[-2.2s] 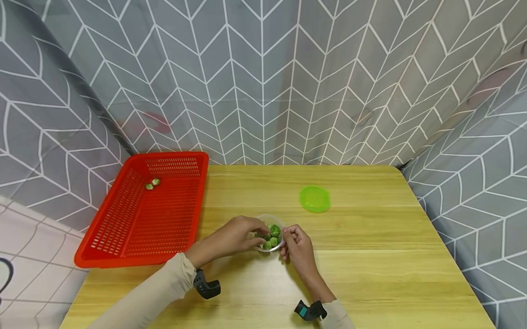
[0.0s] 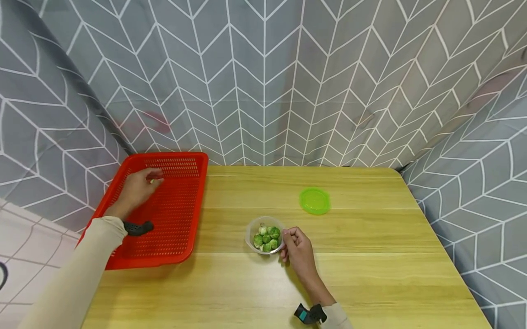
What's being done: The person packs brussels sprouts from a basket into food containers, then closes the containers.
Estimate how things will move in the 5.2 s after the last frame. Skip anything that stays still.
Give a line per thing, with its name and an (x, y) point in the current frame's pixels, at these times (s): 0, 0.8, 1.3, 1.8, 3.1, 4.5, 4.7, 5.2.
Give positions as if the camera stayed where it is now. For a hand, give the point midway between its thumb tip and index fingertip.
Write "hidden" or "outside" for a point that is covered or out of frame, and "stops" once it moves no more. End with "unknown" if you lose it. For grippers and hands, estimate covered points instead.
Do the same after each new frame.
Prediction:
small green brussels sprout: (155, 182) (155, 182) (154, 180) (155, 181) (176, 180) (234, 211) (241, 218) (256, 232)
left hand: (157, 176) (152, 179) (153, 180) (153, 181) (176, 180) (235, 215) (242, 222) (257, 237)

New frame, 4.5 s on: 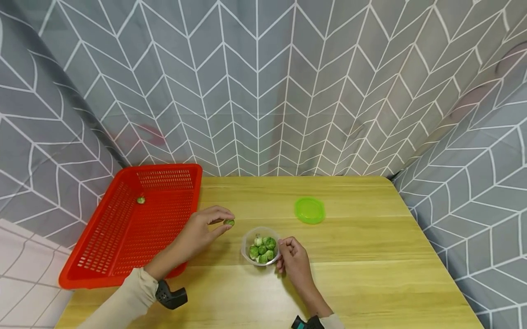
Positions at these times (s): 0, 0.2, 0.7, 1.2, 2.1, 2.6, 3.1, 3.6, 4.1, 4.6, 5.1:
small green brussels sprout: (230, 222) (236, 229) (251, 243) (257, 247) stops
left hand: (231, 227) (238, 233) (253, 248) (261, 252) (264, 256) (260, 253) (239, 232) (201, 204) (176, 195) (155, 189) (147, 192)

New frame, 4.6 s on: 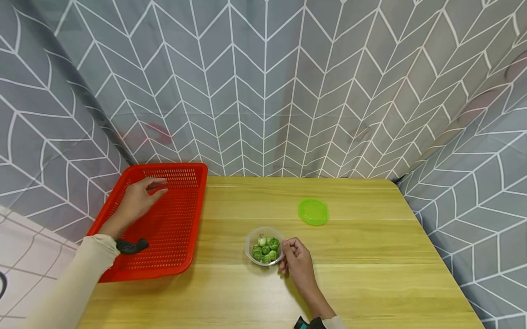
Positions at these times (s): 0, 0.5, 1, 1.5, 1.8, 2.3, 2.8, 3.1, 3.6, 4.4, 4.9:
small pale brussels sprout: (148, 197) (148, 197) (148, 197) (148, 197) (148, 197) (150, 197) (152, 196) (154, 195) (156, 193) (187, 195) (215, 210)
left hand: (161, 186) (153, 190) (151, 193) (151, 195) (151, 196) (148, 198) (145, 201) (145, 201) (153, 195) (188, 196) (216, 211)

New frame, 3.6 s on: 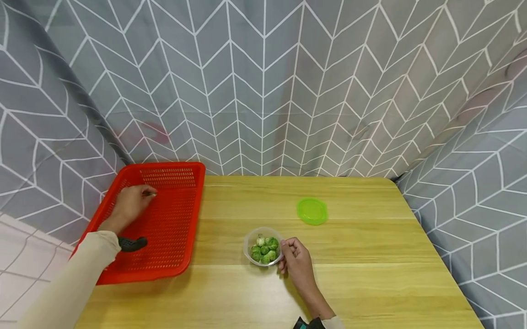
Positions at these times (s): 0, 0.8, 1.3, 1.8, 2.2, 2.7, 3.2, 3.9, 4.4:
small pale brussels sprout: (152, 194) (185, 195) (213, 210) (241, 225) (257, 234) (264, 242) (266, 246) hidden hidden
left hand: (150, 195) (185, 196) (214, 211) (242, 228) (257, 238) (264, 246) (265, 249) (271, 242) (286, 230)

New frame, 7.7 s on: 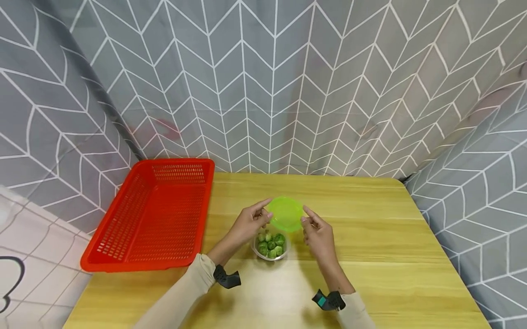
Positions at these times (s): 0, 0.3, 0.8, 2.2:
round green plastic lid: (285, 214) (276, 224) (271, 238) (270, 240)
left hand: (271, 207) (261, 219) (255, 232) (255, 235)
right hand: (302, 213) (293, 222) (288, 235) (285, 234)

